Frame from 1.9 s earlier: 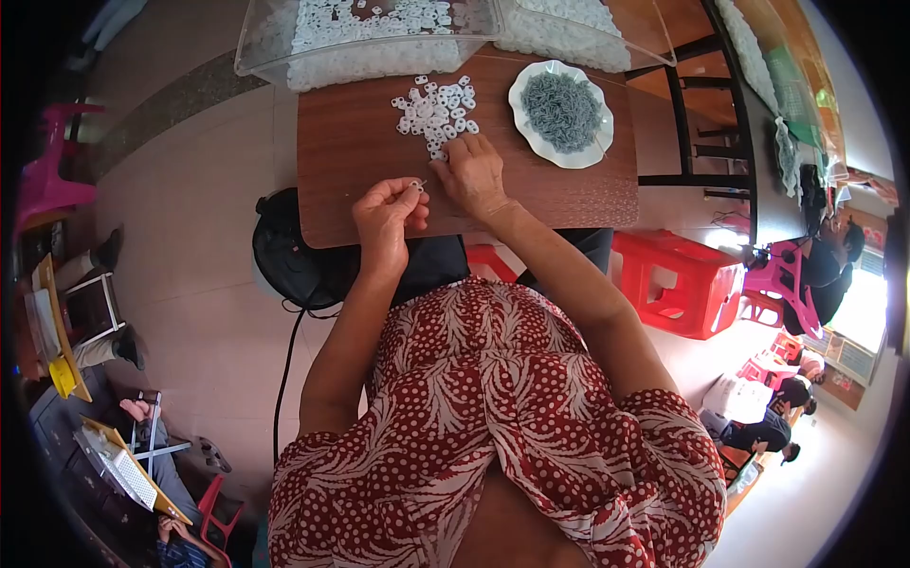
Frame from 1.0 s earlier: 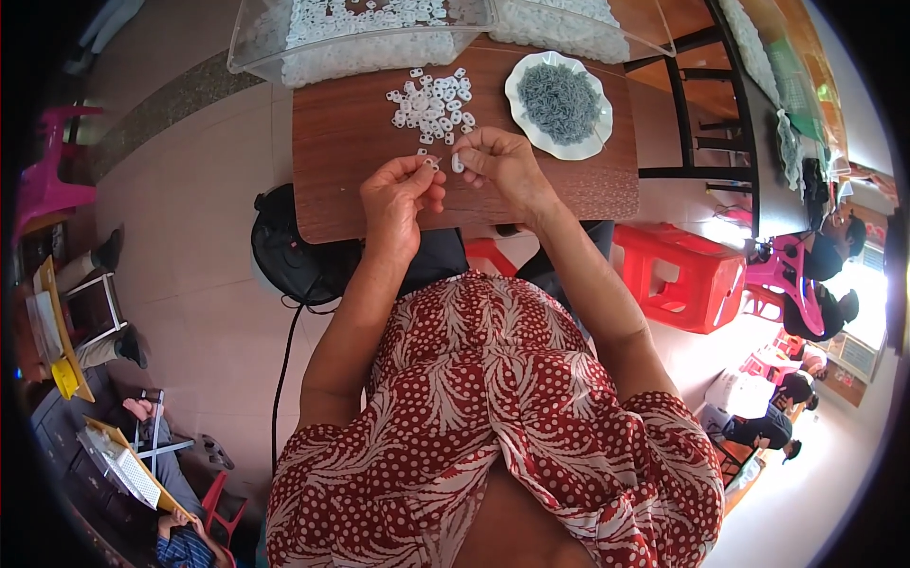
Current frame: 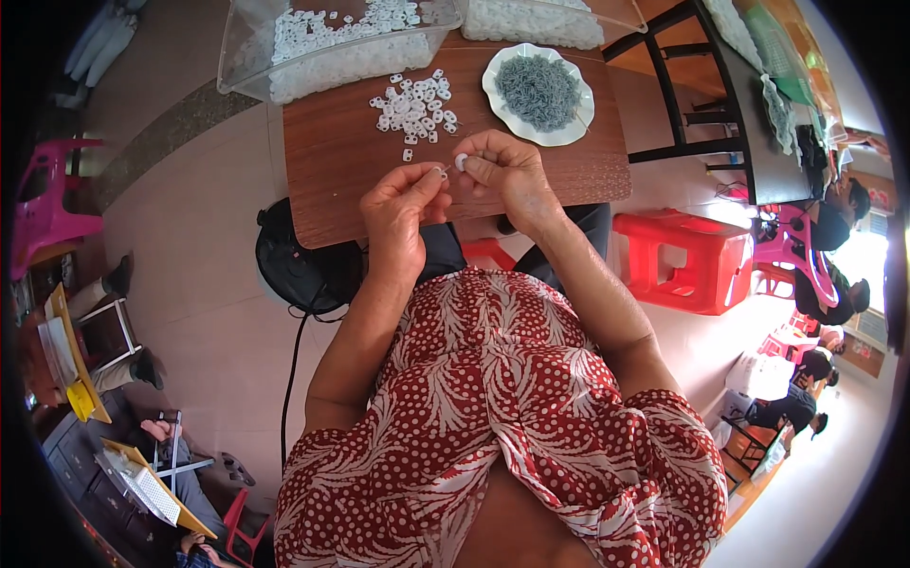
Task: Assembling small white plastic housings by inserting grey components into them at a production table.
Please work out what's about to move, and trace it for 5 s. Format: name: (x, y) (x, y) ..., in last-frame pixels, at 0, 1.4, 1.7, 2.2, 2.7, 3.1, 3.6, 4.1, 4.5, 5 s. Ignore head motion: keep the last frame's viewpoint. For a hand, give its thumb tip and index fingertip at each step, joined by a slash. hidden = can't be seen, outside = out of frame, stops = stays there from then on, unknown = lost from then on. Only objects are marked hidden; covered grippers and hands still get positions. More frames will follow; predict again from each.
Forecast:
white oval plastic housing: (461, 162) (441, 163) (438, 165) (438, 169) (436, 168) (443, 169) (443, 167) (442, 169) (439, 169) (435, 169)
right hand: (464, 160)/(456, 154) (452, 159)/(446, 154) (448, 167)/(442, 160) (450, 173)/(444, 163) (441, 189)/(438, 161) (446, 186)/(445, 161) stops

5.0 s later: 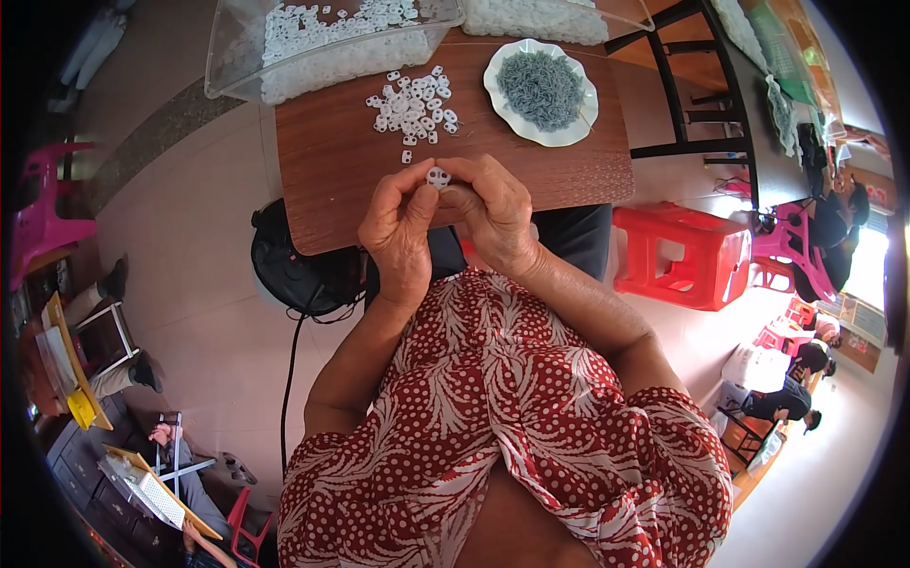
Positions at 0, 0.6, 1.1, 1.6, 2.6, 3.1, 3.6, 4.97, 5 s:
small white plastic insert: (407, 156) (407, 156) (407, 156) (407, 156) (406, 171) (406, 177) hidden (446, 184) (446, 185)
small grey metal spring: hidden hidden hidden hidden hidden (469, 132) hidden (458, 185) (458, 186)
left hand: (431, 187)/(429, 167) (432, 193)/(431, 171) (430, 192)/(430, 174) (417, 175)/(416, 161) (412, 158)/(406, 156) (407, 178)/(404, 173) (423, 181)/(421, 180) (449, 187)/(448, 183) (449, 187)/(449, 183)
right hand: (450, 190)/(446, 164) (449, 198)/(450, 171) (449, 191)/(447, 171) (447, 178)/(448, 166) outside (478, 131)/(475, 123) (477, 147)/(478, 140) (464, 187)/(462, 176) (464, 188)/(462, 176)

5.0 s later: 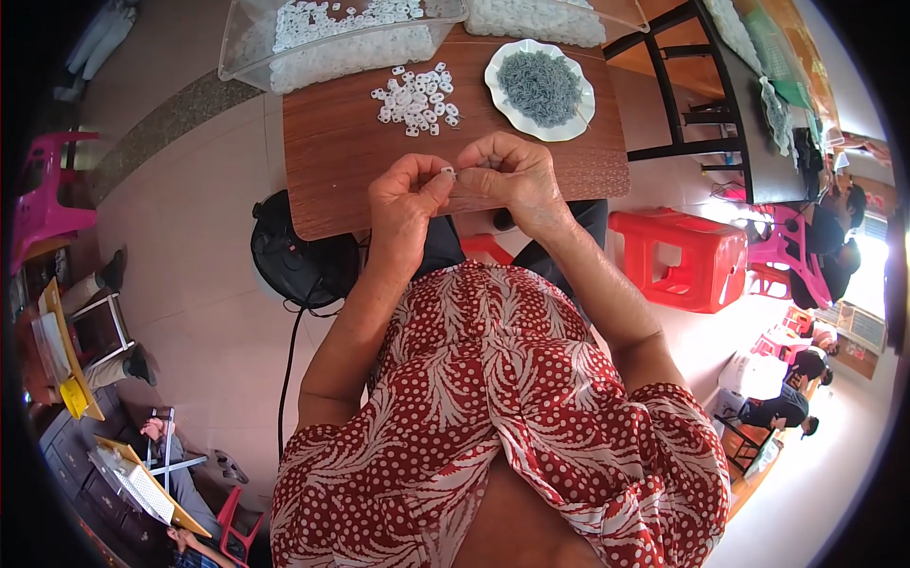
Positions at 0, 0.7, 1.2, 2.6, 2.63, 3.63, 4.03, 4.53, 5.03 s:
small white plastic insert: (446, 170) (448, 174) (448, 172) (411, 172) (411, 170) (447, 162) stops
left hand: (449, 172)/(449, 169) (451, 175)/(451, 171) (444, 169)/(448, 167) (408, 173)/(410, 172) (408, 172)/(410, 172) (439, 158)/(439, 154) stops
right hand: (464, 172)/(462, 161) (462, 175)/(460, 163) (460, 170)/(456, 162) (420, 113)/(420, 104) (420, 112)/(420, 103) (466, 143)/(457, 137) (458, 149)/(452, 140) (454, 151)/(449, 145) (456, 159)/(447, 152)

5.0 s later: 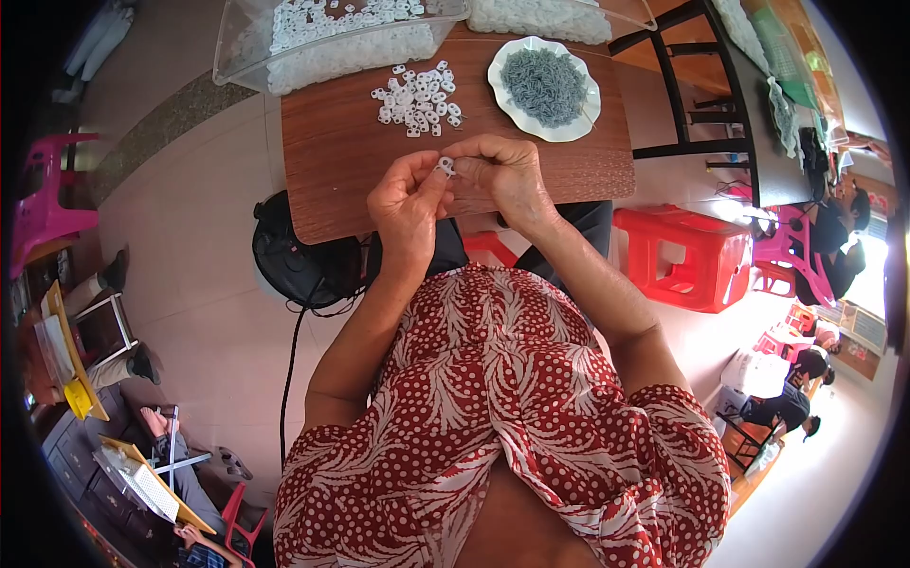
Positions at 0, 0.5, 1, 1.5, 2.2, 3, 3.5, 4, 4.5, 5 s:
right hand: (459, 162)/(449, 155) (462, 166)/(450, 157) (463, 164)/(454, 155) (463, 163)/(454, 154) (453, 180)/(453, 152) (462, 178)/(462, 151) (470, 176)/(466, 155) (462, 185)/(464, 157) stops

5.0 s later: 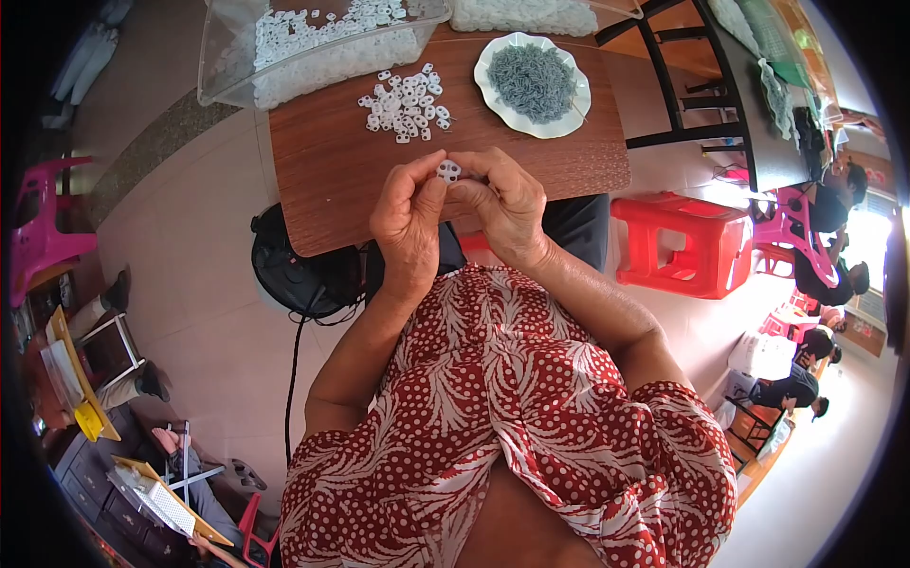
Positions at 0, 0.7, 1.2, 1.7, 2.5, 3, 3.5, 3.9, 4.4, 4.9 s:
small white plastic insert: (402, 138) (402, 138) (402, 138) (402, 138) (402, 138) (402, 138) (405, 148) (406, 155) (408, 165) (431, 167)
small grey metal spring: hidden hidden hidden hidden hidden hidden (454, 120) (454, 131) (453, 148) (453, 167)
left hand: (442, 179)/(443, 158) (435, 182)/(438, 162) (433, 182)/(437, 166) (427, 182)/(433, 167) (428, 186)/(423, 165) (391, 157)/(384, 147) (409, 152)/(402, 146) (410, 155)/(402, 155) (407, 163)/(403, 160) (427, 165)/(427, 157)
right hand: (454, 187)/(454, 157) (451, 191)/(453, 166) (447, 193)/(451, 171) (449, 186)/(452, 165) (444, 180)/(447, 170) outside (465, 123)/(463, 115) (455, 138)/(454, 130) (451, 140)/(455, 136) (460, 171)/(457, 162)

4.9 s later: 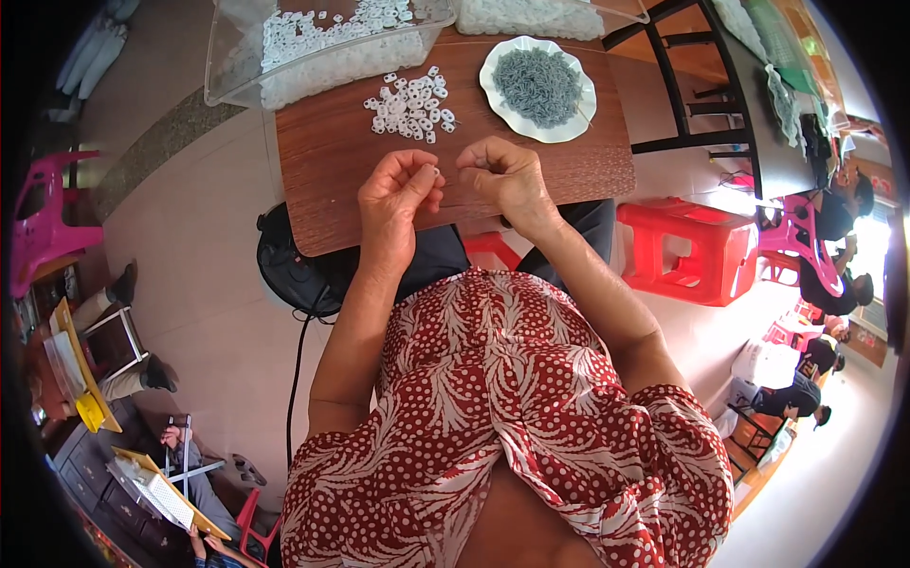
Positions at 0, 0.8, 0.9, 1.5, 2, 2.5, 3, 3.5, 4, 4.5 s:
small white plastic insert: (435, 170) (450, 194) (451, 195) (449, 198) (449, 197) (443, 197) (438, 192) (413, 182) (407, 177) (438, 177)
small grey metal spring: (458, 170) (460, 188) (460, 189) (459, 191) (457, 192) (452, 192) hidden hidden hidden hidden
left hand: (431, 167)/(432, 160) (454, 194)/(453, 186) (454, 195)/(452, 187) (454, 195)/(455, 187) (453, 197)/(452, 188) (446, 195)/(449, 186) (441, 193)/(444, 187) (412, 180)/(417, 178) (407, 175)/(411, 172) (434, 173)/(437, 168)
right hand: (465, 174)/(462, 165) (468, 194)/(466, 175) (468, 195)/(466, 175) (466, 195)/(465, 178) (466, 196)/(465, 181) (461, 195)/(458, 182) (450, 190)/(451, 184) (435, 127)/(438, 119) (433, 128)/(434, 124) (464, 160)/(453, 150)

